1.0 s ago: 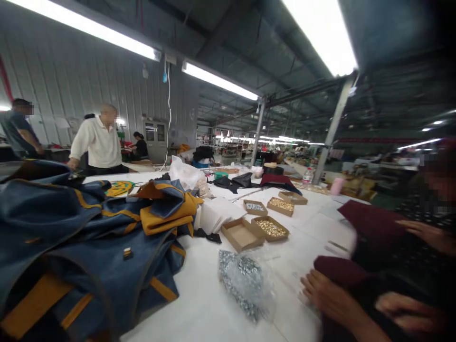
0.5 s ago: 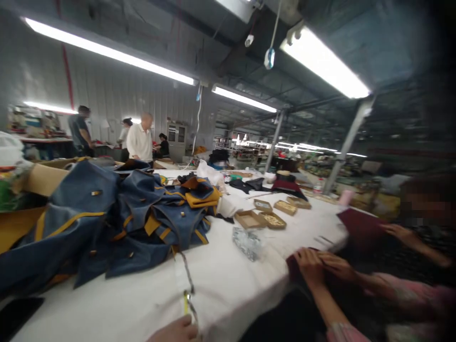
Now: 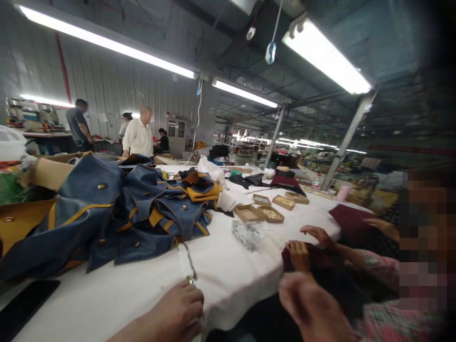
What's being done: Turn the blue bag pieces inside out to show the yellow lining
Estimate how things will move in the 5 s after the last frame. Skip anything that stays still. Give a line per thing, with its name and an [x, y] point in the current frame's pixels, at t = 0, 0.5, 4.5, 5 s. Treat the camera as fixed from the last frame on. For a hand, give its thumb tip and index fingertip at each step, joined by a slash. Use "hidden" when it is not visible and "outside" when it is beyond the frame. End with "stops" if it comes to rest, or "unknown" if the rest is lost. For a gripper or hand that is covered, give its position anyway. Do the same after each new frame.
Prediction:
blue bag piece with yellow lining: [200, 182] [200, 182] [216, 220] [211, 260]
left hand: [204, 327]/[197, 322] [157, 269]/[161, 260] unknown

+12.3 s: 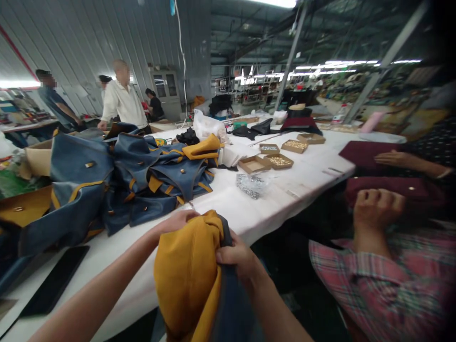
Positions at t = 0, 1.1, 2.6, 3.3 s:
blue bag piece with yellow lining: [194, 274] [203, 253] [216, 250] [230, 232]
right hand: [213, 253]/[200, 232] [230, 225]/[219, 217] [246, 259]/[229, 238] [234, 233]/[222, 224]

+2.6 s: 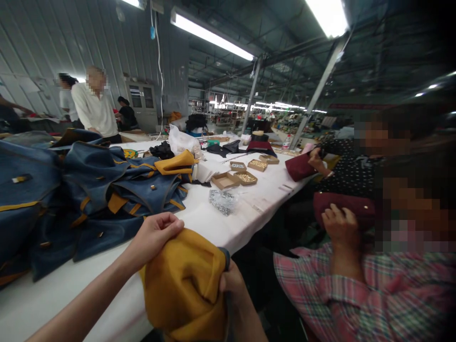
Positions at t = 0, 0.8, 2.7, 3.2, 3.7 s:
blue bag piece with yellow lining: [187, 283] [202, 258] [210, 248] [213, 250] [205, 250]
left hand: [186, 222]/[179, 233] [188, 264]/[193, 232] [189, 246]/[191, 224] unknown
right hand: [218, 291]/[201, 265] [206, 259]/[194, 248] unknown

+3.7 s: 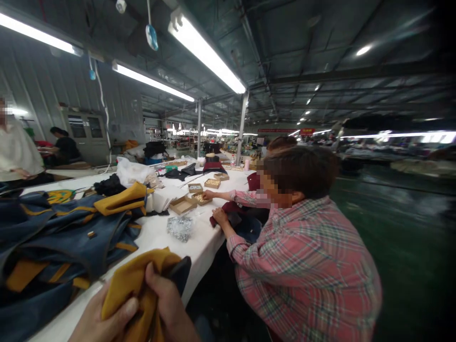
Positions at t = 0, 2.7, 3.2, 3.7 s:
blue bag piece with yellow lining: [142, 290] [126, 284] [102, 320] [97, 327]
left hand: [136, 291]/[138, 273] [62, 322]/[95, 286] [81, 318]/[87, 295] [134, 296]/[132, 296]
right hand: [155, 262]/[134, 279] [125, 324]/[127, 281] [85, 328]/[93, 284] [109, 335]/[105, 332]

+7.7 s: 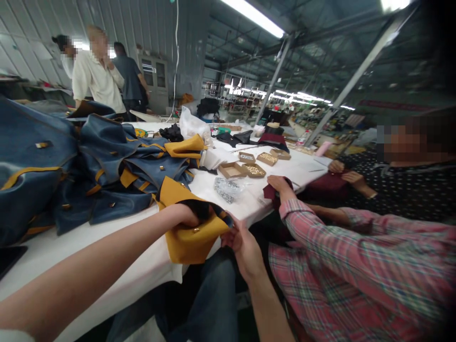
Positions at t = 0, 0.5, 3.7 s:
blue bag piece with yellow lining: [192, 223] [191, 226] [172, 145]
left hand: [207, 221]/[205, 214] [198, 222]/[194, 223] [165, 215]/[167, 200]
right hand: [239, 224]/[226, 219] [204, 240]/[209, 236] [202, 113]/[215, 119]

